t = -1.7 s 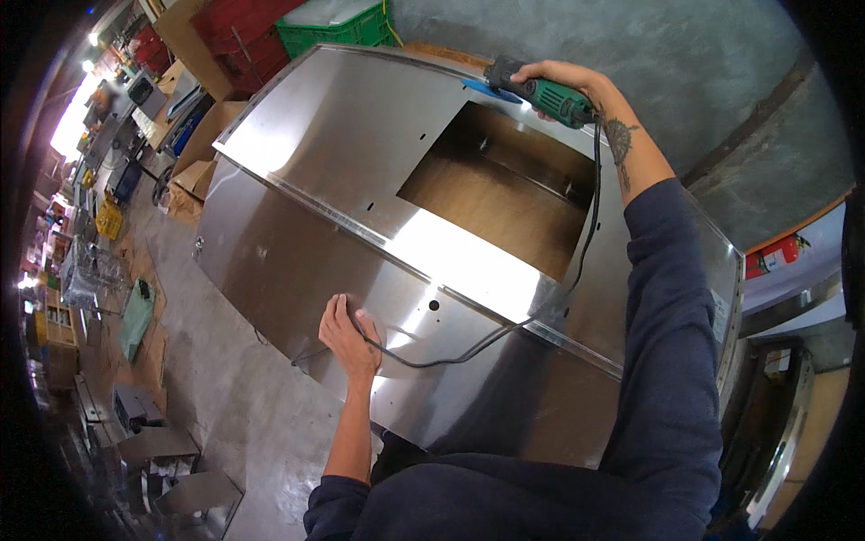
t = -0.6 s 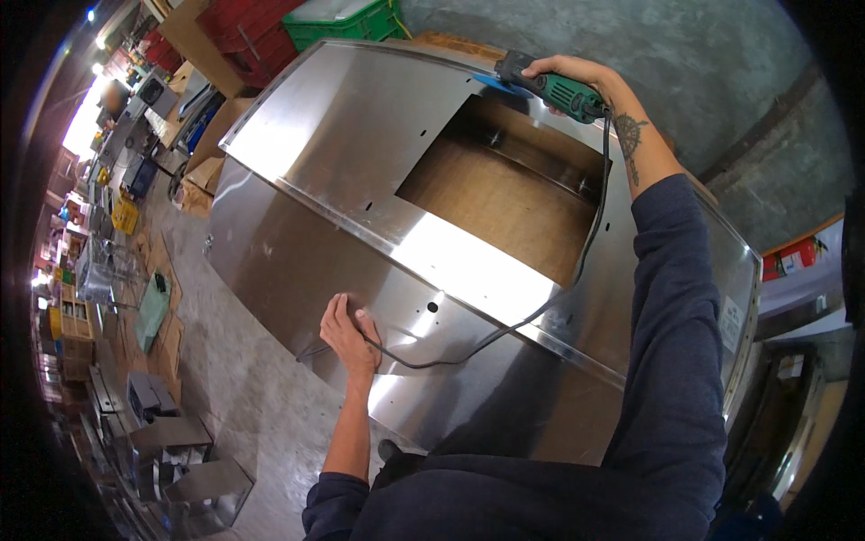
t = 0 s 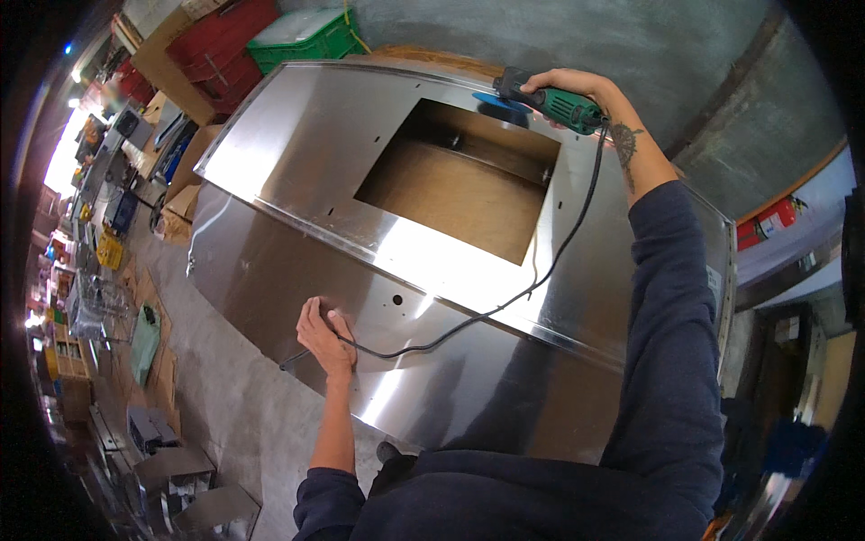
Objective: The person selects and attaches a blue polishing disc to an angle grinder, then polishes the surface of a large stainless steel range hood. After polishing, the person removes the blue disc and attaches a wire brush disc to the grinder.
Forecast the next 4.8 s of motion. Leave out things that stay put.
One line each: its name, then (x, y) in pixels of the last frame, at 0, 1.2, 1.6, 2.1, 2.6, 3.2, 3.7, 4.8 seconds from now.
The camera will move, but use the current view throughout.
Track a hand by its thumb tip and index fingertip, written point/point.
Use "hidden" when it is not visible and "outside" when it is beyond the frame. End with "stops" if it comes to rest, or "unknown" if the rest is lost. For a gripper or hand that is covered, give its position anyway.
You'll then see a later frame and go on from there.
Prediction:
green and black angle grinder: (551, 101) (680, 168) (714, 195) (741, 225) (761, 254) (484, 357) (194, 337) (219, 177)
blue polishing disc with grey face: (500, 103) (639, 163) (676, 186) (708, 213) (727, 224) (420, 277) (133, 259) (195, 148)
left hand: (332, 314)/(315, 299) (355, 351)/(351, 337) (405, 390)/(404, 378) (443, 404)/(443, 393) (436, 404)/(436, 395) (441, 450)/(448, 418) (251, 425)/(254, 371) (199, 274)/(202, 270)
right hand: (521, 88)/(535, 105) (662, 153)/(666, 171) (698, 180)/(702, 201) (729, 206)/(730, 227) (757, 239)/(754, 249) (462, 386)/(507, 315) (182, 391)/(201, 345) (210, 205)/(234, 170)

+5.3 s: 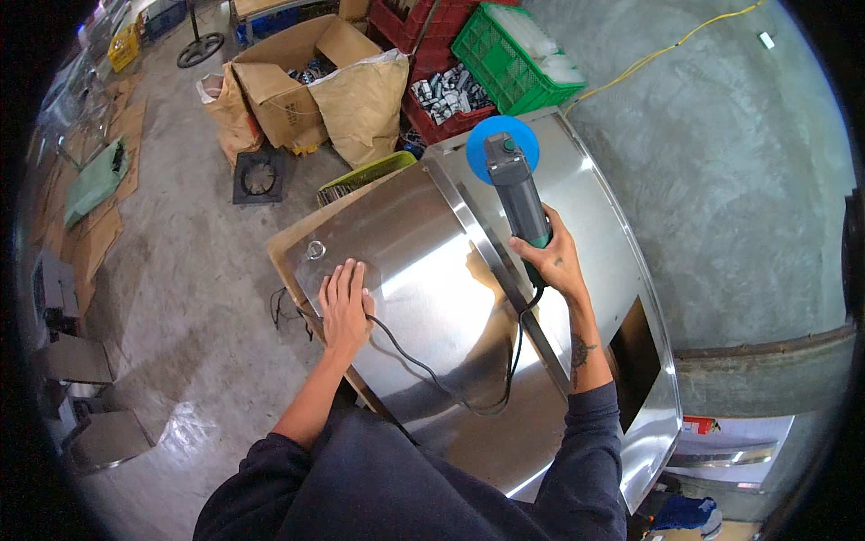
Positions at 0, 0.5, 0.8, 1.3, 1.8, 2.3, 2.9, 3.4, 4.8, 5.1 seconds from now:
green and black angle grinder: (522, 206) (514, 203) (512, 203) (511, 205) (515, 213) (526, 230) (550, 281) (580, 330) (630, 461) (634, 479)
blue polishing disc with grey face: (501, 150) (492, 151) (490, 151) (488, 154) (492, 162) (507, 179) (544, 238) (576, 297) (636, 450) (640, 469)
left hand: (363, 292)/(359, 265) (363, 294)/(361, 267) (364, 292)/(360, 265) (365, 290)/(362, 263) (366, 290)/(361, 262) (368, 283)/(362, 258) (315, 374)/(308, 358) (319, 434)/(316, 423) (482, 517)/(480, 514) (504, 518)/(501, 516)
right hand: (511, 243)/(536, 207) (508, 241)/(530, 204) (507, 241)/(528, 205) (509, 243)/(527, 207) (512, 251)/(532, 214) (522, 270)/(543, 232) (547, 322)/(567, 279) (573, 365)/(590, 326) (622, 480)/(637, 451) (626, 496)/(640, 470)

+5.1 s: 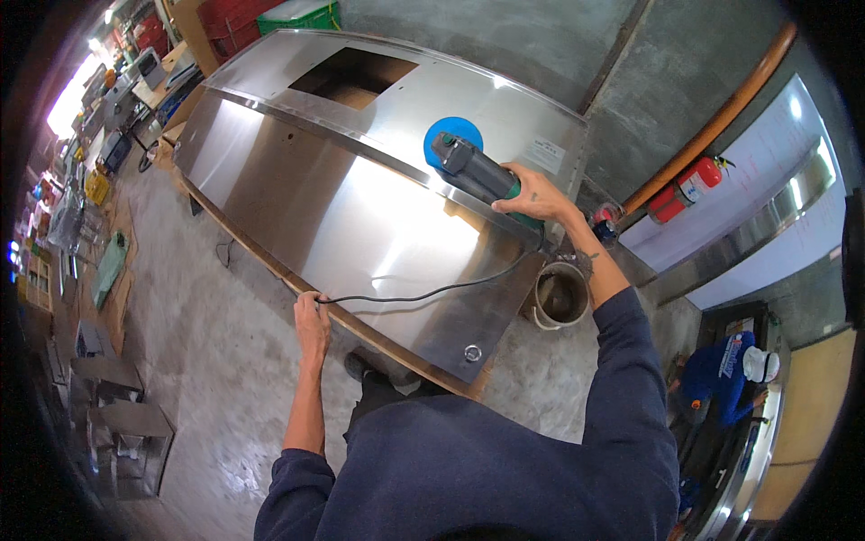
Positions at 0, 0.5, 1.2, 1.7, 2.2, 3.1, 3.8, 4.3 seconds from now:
green and black angle grinder: (484, 176) (546, 212) (605, 238) (599, 303) (583, 305) (607, 287) (610, 291) (621, 305)
blue polishing disc with grey face: (453, 145) (513, 177) (584, 186) (595, 266) (576, 268) (608, 253) (607, 253) (629, 258)
left hand: (323, 299)/(319, 296) (371, 314)/(365, 312) (389, 331)/(382, 328) (375, 382)/(373, 377) (528, 347)/(523, 340) (600, 335)/(592, 296) (598, 337)/(596, 296) (610, 352)/(598, 313)
right hand: (497, 208)/(501, 169) (559, 246)/(561, 204) (599, 274)/(607, 241) (608, 303)/(594, 304) (587, 300)/(575, 307) (608, 282)/(595, 286) (610, 281)/(598, 286) (620, 296)/(604, 299)

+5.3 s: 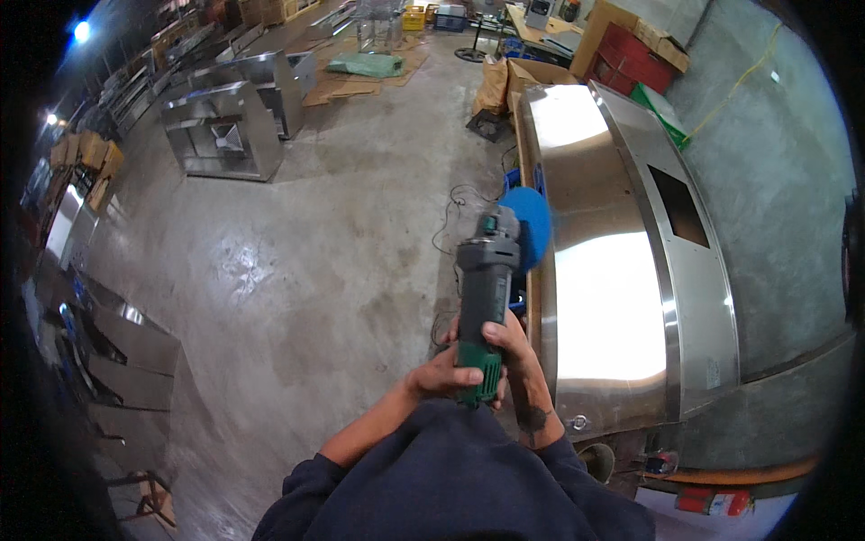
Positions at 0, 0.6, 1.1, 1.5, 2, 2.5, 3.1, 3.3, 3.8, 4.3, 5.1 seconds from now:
green and black angle grinder: (484, 304) (479, 255) (440, 220) (440, 215) (467, 229) (465, 241) (465, 239) (464, 238) (465, 252) stops
blue polishing disc with grey face: (527, 230) (487, 193) (458, 183) (452, 186) (465, 202) (473, 213) (479, 218) (479, 219) (487, 243) (487, 240) (482, 234)
left hand: (479, 375)/(503, 372) (455, 226)/(468, 235) (442, 207)/(448, 224) (446, 202)/(452, 214) (470, 222)/(473, 217) (469, 230)/(474, 231) (461, 213)/(476, 226) (462, 215)/(475, 226) (473, 236)/(474, 241) (471, 234)/(477, 237) (470, 226)/(479, 238)
right hand: (486, 327)/(459, 304) (469, 261)/(486, 251) (430, 211)/(453, 226) (429, 210)/(449, 220) (457, 232)/(476, 225) (454, 245)/(471, 246) (458, 246)/(473, 248) (456, 244)/(468, 247) (481, 240)/(492, 243) (485, 241)/(491, 240) (480, 239)/(487, 237)

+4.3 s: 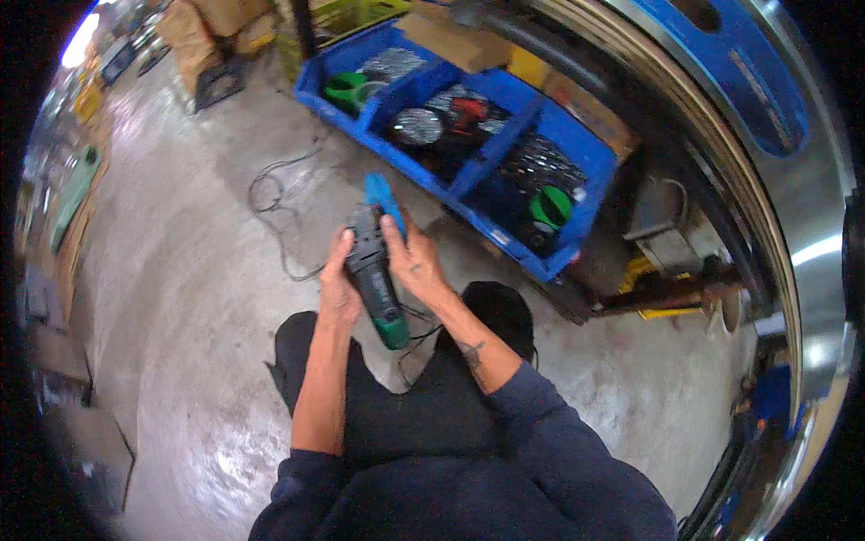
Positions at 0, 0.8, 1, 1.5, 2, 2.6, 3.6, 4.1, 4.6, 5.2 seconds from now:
green and black angle grinder: (374, 277) (373, 287) (372, 294) (372, 285) (392, 274) (406, 266) (407, 271) (397, 269) (358, 289) (365, 294)
blue polishing disc with grey face: (385, 206) (365, 208) (354, 212) (361, 206) (395, 196) (414, 197) (419, 201) (398, 194) (334, 203) (335, 210)
left hand: (346, 233)/(357, 221) (325, 222)/(365, 221) (322, 228)/(366, 225) (329, 222)/(373, 220) (354, 211)/(395, 215) (373, 208)/(412, 217) (377, 211)/(414, 219) (353, 214)/(395, 218) (303, 231)/(348, 220) (308, 231)/(355, 222)
right hand: (389, 217)/(390, 199) (378, 227)/(381, 204) (365, 209)/(367, 193) (381, 191)/(379, 162) outside outside outside outside (334, 208)/(346, 193) (352, 208)/(335, 195)

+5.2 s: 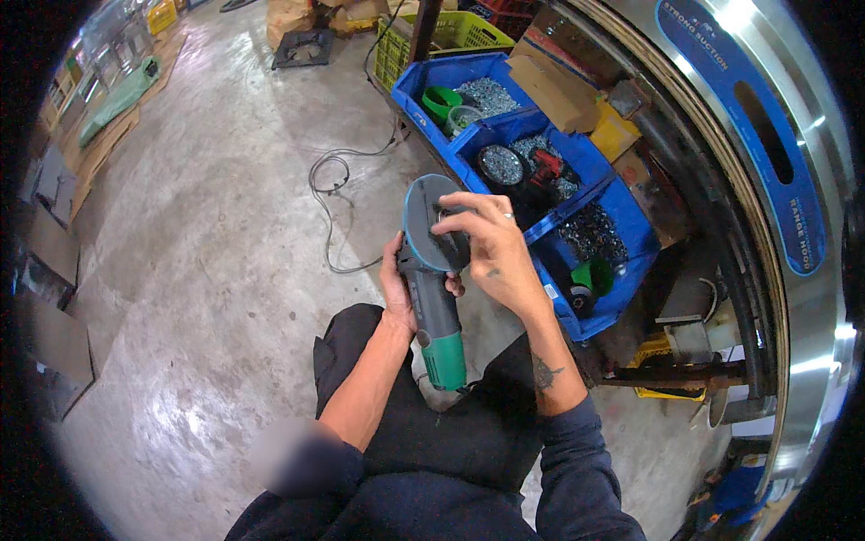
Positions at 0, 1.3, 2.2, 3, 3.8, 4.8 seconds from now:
blue polishing disc with grey face: (437, 225) (439, 231) (446, 232) (576, 250) hidden hidden
left hand: (394, 233)/(445, 241) (395, 242)/(447, 248) (380, 244)/(440, 252) (410, 240)/(464, 256) (404, 247)/(458, 263) (388, 237)/(438, 248)
right hand: (462, 229)/(452, 212) (454, 233)/(461, 207) (473, 232)/(456, 226) (586, 251)/(585, 254) (557, 251)/(562, 241) (502, 205)/(505, 187)

